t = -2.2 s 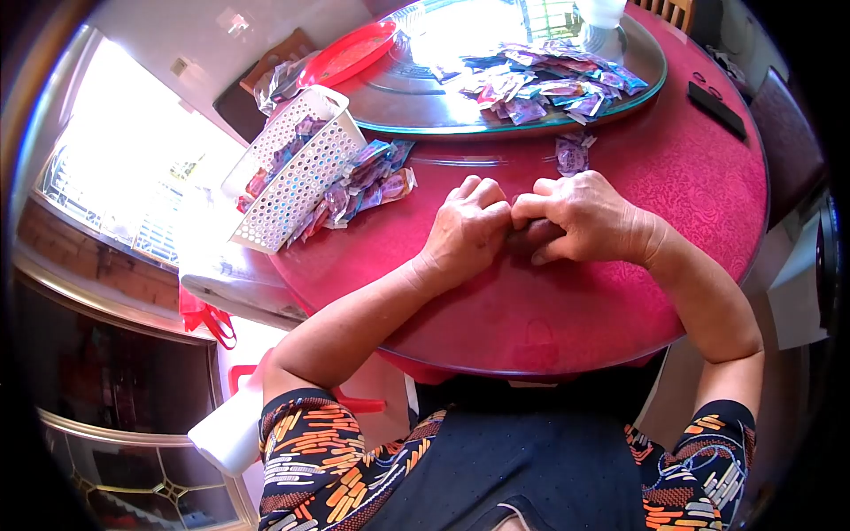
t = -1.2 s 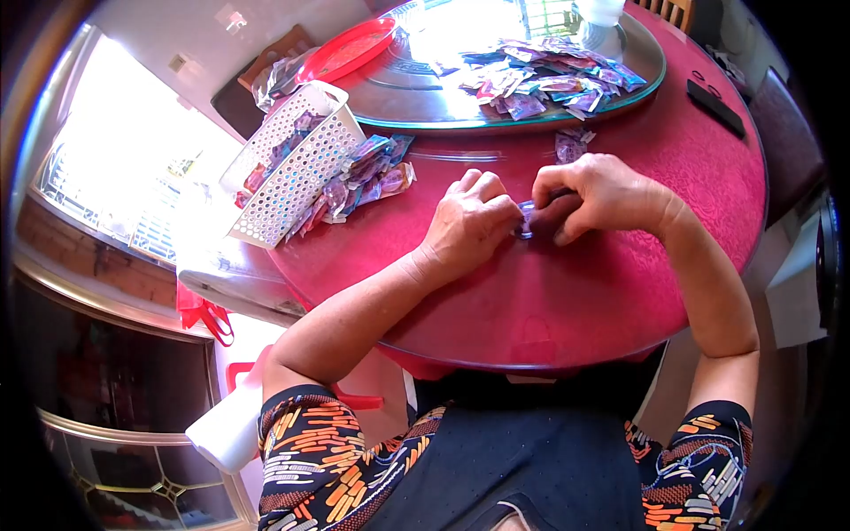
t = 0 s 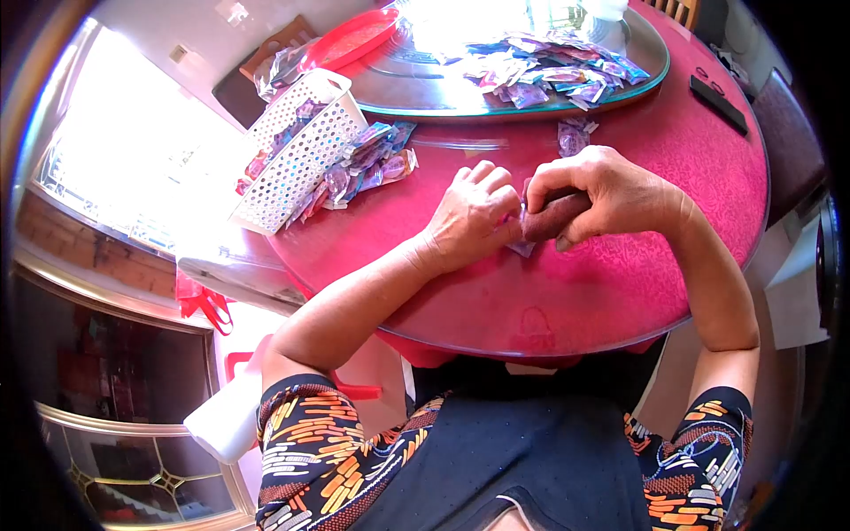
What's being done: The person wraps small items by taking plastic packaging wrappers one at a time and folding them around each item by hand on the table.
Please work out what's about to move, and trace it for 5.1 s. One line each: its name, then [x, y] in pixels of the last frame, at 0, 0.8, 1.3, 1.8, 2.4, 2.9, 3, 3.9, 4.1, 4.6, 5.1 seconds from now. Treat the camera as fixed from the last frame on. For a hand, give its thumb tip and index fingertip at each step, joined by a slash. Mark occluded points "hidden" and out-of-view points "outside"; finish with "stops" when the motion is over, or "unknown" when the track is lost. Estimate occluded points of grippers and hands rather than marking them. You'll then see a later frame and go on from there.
small purple plastic wrapper: [523, 228] [526, 222] [528, 225] [526, 217] [524, 207] [534, 207] [540, 207] [539, 206] [531, 215] [522, 199] [544, 205]
dark brown folded cloth: [554, 216] [556, 211] [543, 204] [526, 210] [543, 208] [555, 188] [560, 183] [574, 189] [542, 194] [548, 223] [587, 181]
left hand: [515, 230]/[516, 204] [510, 227]/[521, 210] [509, 224]/[523, 206] [508, 214]/[516, 199] [515, 218]/[515, 201] [517, 218]/[514, 202] [517, 218]/[513, 202] [514, 217]/[517, 205] [512, 214]/[516, 204] [510, 216]/[515, 207] [518, 230]/[531, 202]
right hand: [568, 250]/[538, 214] [562, 232]/[548, 203] [549, 228]/[538, 196] [534, 228]/[526, 197] [542, 223]/[545, 192] [551, 208]/[552, 184] [554, 204]/[557, 180] [572, 208]/[574, 177] [541, 216]/[537, 181] [557, 246]/[542, 213] [591, 211]/[580, 182]

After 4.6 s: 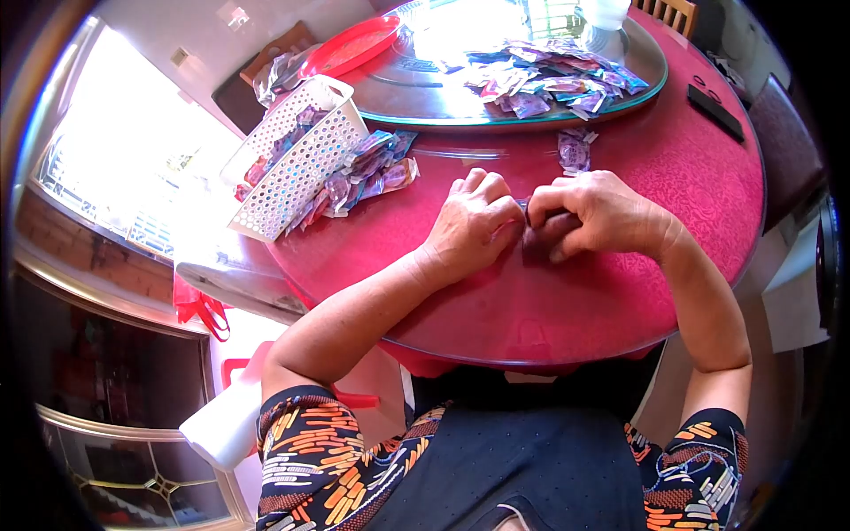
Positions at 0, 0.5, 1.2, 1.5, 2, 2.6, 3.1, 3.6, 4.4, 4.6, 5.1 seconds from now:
small purple plastic wrapper: [523, 210] [545, 216] [539, 209] [529, 229] [519, 233] [528, 225] [531, 224] [532, 224] [521, 213] [531, 215] [535, 211]
dark brown folded cloth: [550, 234] [588, 192] [588, 186] [587, 186] [549, 210] [560, 223] [568, 221] [571, 238] [548, 245] [561, 273] [577, 213]
left hand: [511, 227]/[516, 218] [520, 240]/[533, 213] [518, 226]/[525, 215] [501, 208]/[504, 204] [501, 232]/[510, 217] [510, 230]/[516, 215] [513, 229]/[519, 215] [513, 228]/[517, 215] [507, 219]/[521, 210] [509, 218]/[522, 209] [524, 236]/[532, 225]
right hand: [558, 257]/[543, 224] [592, 221]/[581, 192] [593, 211]/[582, 182] [593, 210]/[584, 181] [550, 238]/[538, 207] [565, 238]/[552, 213] [572, 238]/[559, 210] [580, 254]/[564, 229] [559, 272]/[543, 240] [578, 304]/[551, 276] [585, 247]/[560, 215]

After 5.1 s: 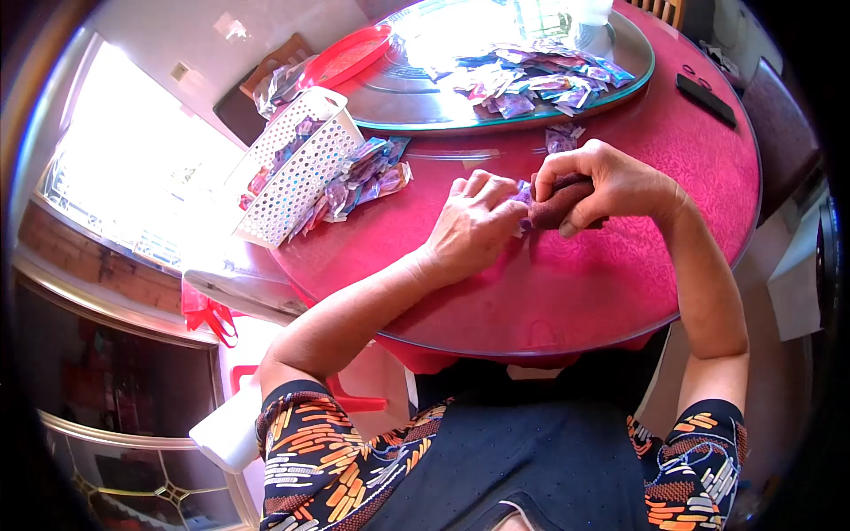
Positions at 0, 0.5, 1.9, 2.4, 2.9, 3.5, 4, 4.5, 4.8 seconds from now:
small purple plastic wrapper: [523, 206] [520, 201] [531, 207] [537, 213] [529, 220] [541, 214] [522, 216] [526, 218] [530, 216]
dark brown folded cloth: [560, 204] [542, 211] [551, 192] [554, 195] [527, 199] [549, 188] [545, 210] [550, 208] [565, 212]
right hand: [570, 237]/[545, 207] [548, 232]/[535, 201] [555, 207]/[549, 179] [563, 218]/[548, 188] [532, 209]/[524, 188] [551, 201]/[544, 182] [556, 232]/[536, 211] [561, 226]/[545, 208] [584, 228]/[558, 208]

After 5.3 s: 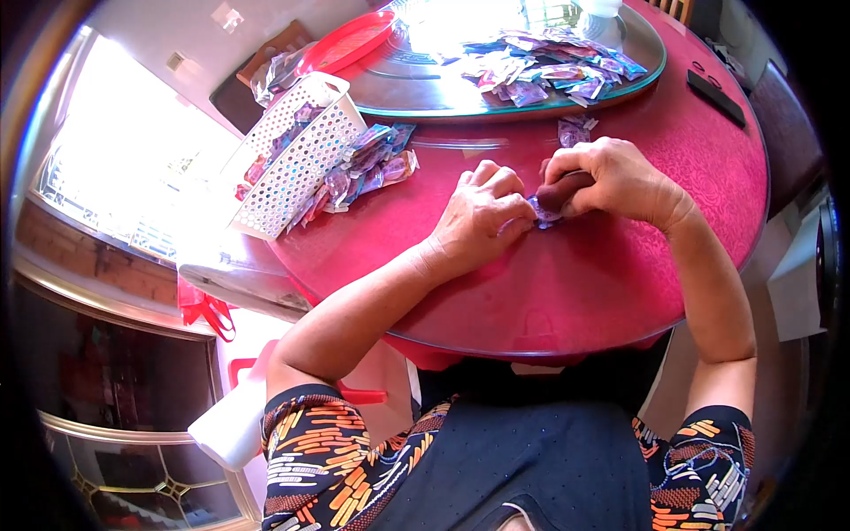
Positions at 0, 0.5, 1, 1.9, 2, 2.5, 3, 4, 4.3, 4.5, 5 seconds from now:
small purple plastic wrapper: [542, 211] [545, 203] [553, 201] [541, 208] [548, 201] [541, 206] [537, 207] [534, 191] [531, 190] [535, 191] [547, 208]
dark brown folded cloth: [563, 191] [580, 199] [579, 177] [557, 186] [571, 171] [559, 180] [565, 190] [565, 204] [559, 199] [562, 202] [568, 164]
left hand: [524, 226]/[528, 216] [523, 229]/[527, 221] [528, 239]/[529, 221] [528, 237]/[521, 221] [528, 236]/[519, 221] [526, 230]/[513, 219] [521, 221]/[510, 215] [521, 223]/[527, 210] [523, 223]/[527, 205] [521, 229]/[529, 214] [516, 211]/[535, 199]
right hand: [571, 211]/[554, 184] [598, 219]/[571, 196] [583, 195]/[570, 171] [564, 204]/[547, 177] [576, 186]/[566, 159] [563, 202]/[547, 173] [578, 218]/[557, 188] [570, 235]/[551, 203] [565, 228]/[548, 195] [566, 216]/[551, 187] [565, 181]/[558, 148]

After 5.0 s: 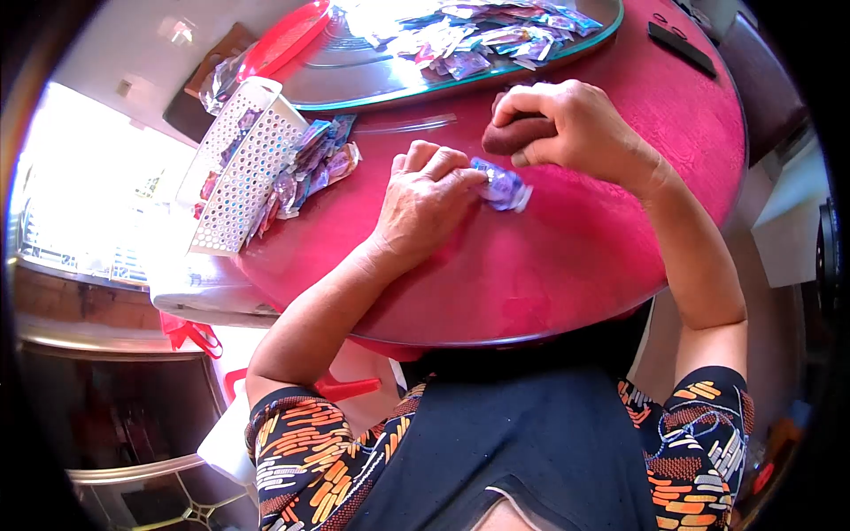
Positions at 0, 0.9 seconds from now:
dark brown folded cloth: [515, 135] [518, 155]
left hand: [467, 191]/[485, 177] [472, 196]/[461, 183]
right hand: [514, 154]/[503, 120] [520, 167]/[509, 140]

